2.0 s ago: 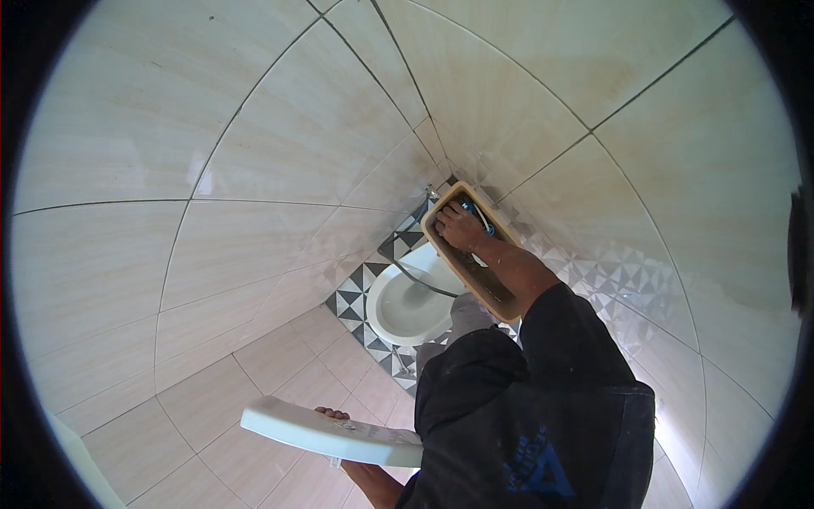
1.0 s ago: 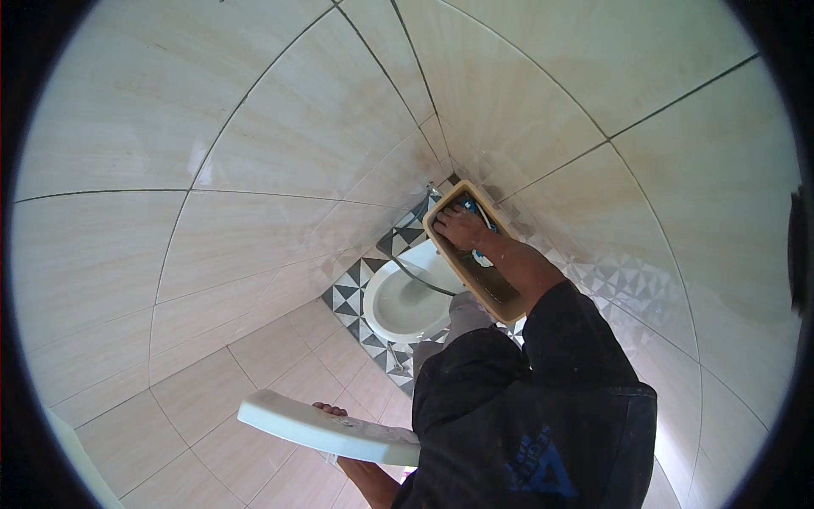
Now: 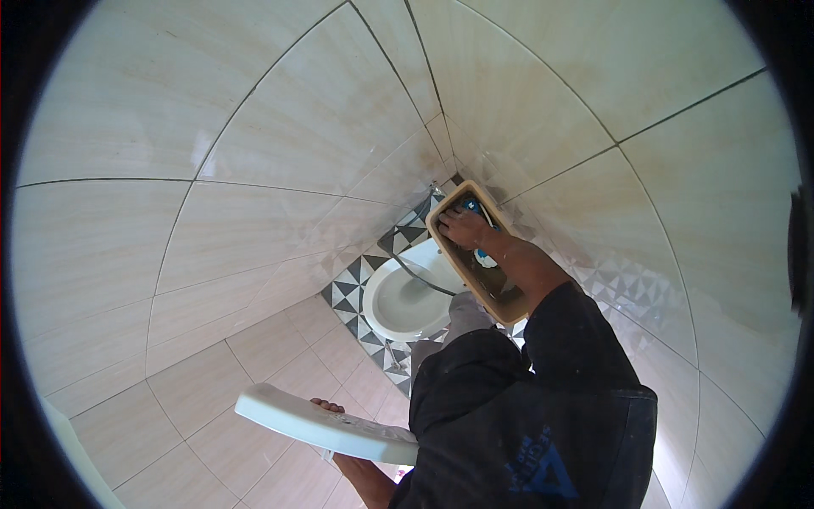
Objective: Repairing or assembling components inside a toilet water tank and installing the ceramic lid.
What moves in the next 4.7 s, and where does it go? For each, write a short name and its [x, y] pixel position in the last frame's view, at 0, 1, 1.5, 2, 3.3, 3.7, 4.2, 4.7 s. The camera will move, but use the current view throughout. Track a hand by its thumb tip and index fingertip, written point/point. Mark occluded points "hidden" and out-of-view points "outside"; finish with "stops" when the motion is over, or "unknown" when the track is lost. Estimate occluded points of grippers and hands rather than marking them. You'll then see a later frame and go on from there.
right hand: [451, 232]/[446, 225] [451, 230]/[446, 220] [452, 231]/[448, 224] [453, 231]/[445, 223] [452, 234]/[446, 226] [453, 276]/[456, 265] [474, 235]/[475, 220] [460, 262]/[463, 251]

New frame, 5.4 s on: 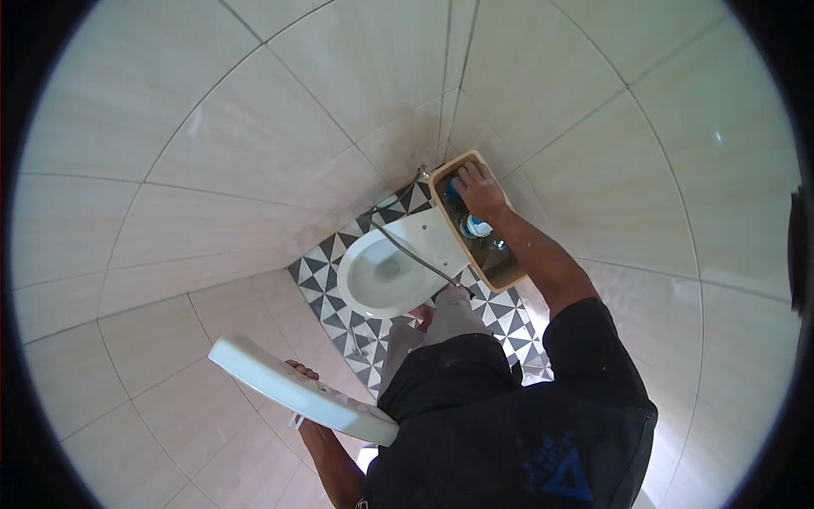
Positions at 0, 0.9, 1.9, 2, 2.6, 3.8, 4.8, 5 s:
white ceramic toilet tank lid: [303, 394] [316, 401] [313, 400] [313, 400] [310, 405] [313, 405] [302, 382] [317, 382]
left hand: [278, 377]/[291, 364] [292, 384]/[303, 372] [289, 382]/[301, 372] [289, 382]/[301, 372] [288, 390]/[300, 377] [290, 385]/[303, 377] [278, 357]/[293, 343] [285, 359]/[303, 343]
right hand: [464, 193]/[461, 178] [454, 182]/[450, 173] [452, 188]/[450, 181] [448, 192]/[447, 187] [443, 201]/[443, 193] [449, 204]/[445, 199] [356, 356]/[364, 368] [344, 364]/[349, 380]

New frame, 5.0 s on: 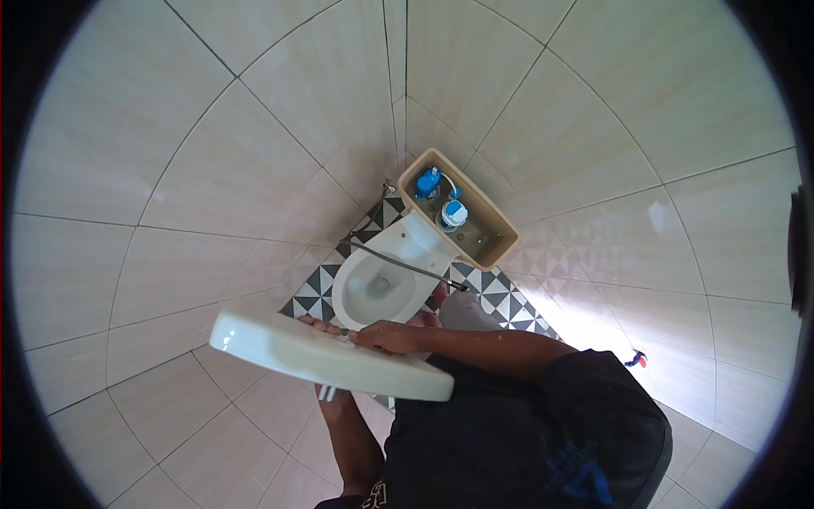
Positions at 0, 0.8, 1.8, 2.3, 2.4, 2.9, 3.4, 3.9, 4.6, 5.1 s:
white ceramic toilet tank lid: [331, 360] [463, 372] [610, 292] [613, 288] [611, 288] [611, 289] [614, 292] [616, 291] [609, 282] [536, 256]
left hand: [295, 340]/[310, 322] [429, 364]/[436, 335] [631, 377]/[612, 328] [598, 342]/[585, 326] [599, 334]/[589, 322] [597, 330]/[593, 324] [602, 334]/[597, 325] [600, 331]/[596, 320] [624, 354]/[611, 329] [554, 285]/[514, 278]
right hand: [352, 333]/[362, 356] [468, 335]/[464, 352] [583, 294]/[562, 303] [600, 283]/[567, 298] [603, 286]/[571, 306] [604, 276]/[577, 289] [602, 284]/[570, 296] [608, 286]/[575, 296] [597, 274]/[574, 274] [555, 240]/[554, 250]

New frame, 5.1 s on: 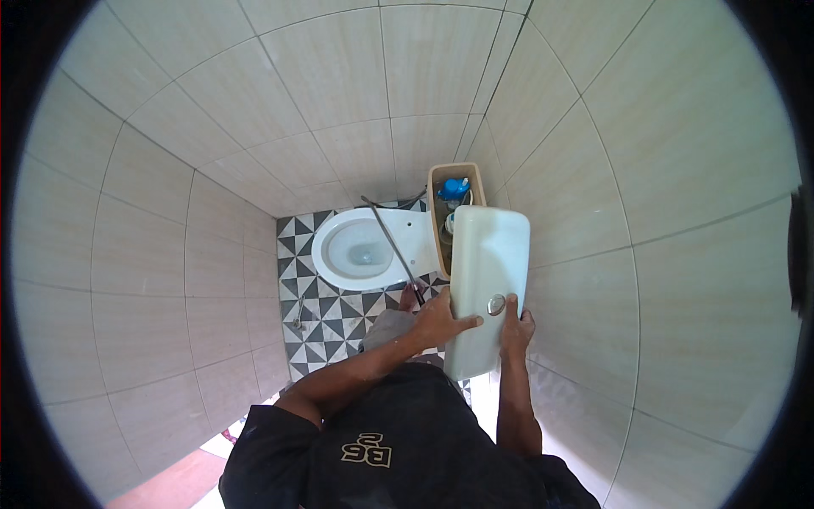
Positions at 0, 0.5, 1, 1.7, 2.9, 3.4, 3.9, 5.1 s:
white ceramic toilet tank lid: [487, 293] [472, 252] [472, 244] [425, 212] [436, 301] [458, 227] [461, 217] [462, 218]
left hand: [481, 322]/[455, 295] [464, 268]/[445, 253] [461, 253]/[447, 246] [417, 233]/[412, 212] [413, 249]/[396, 240] [459, 173]/[442, 168] [469, 169]/[454, 164] [468, 171]/[454, 170]
right hand: [514, 295]/[508, 307] [494, 250]/[501, 268] [494, 250]/[500, 263] [490, 207]/[515, 169] [495, 323]/[491, 334] [507, 275]/[496, 288] [495, 261]/[486, 271] [497, 256]/[488, 269]

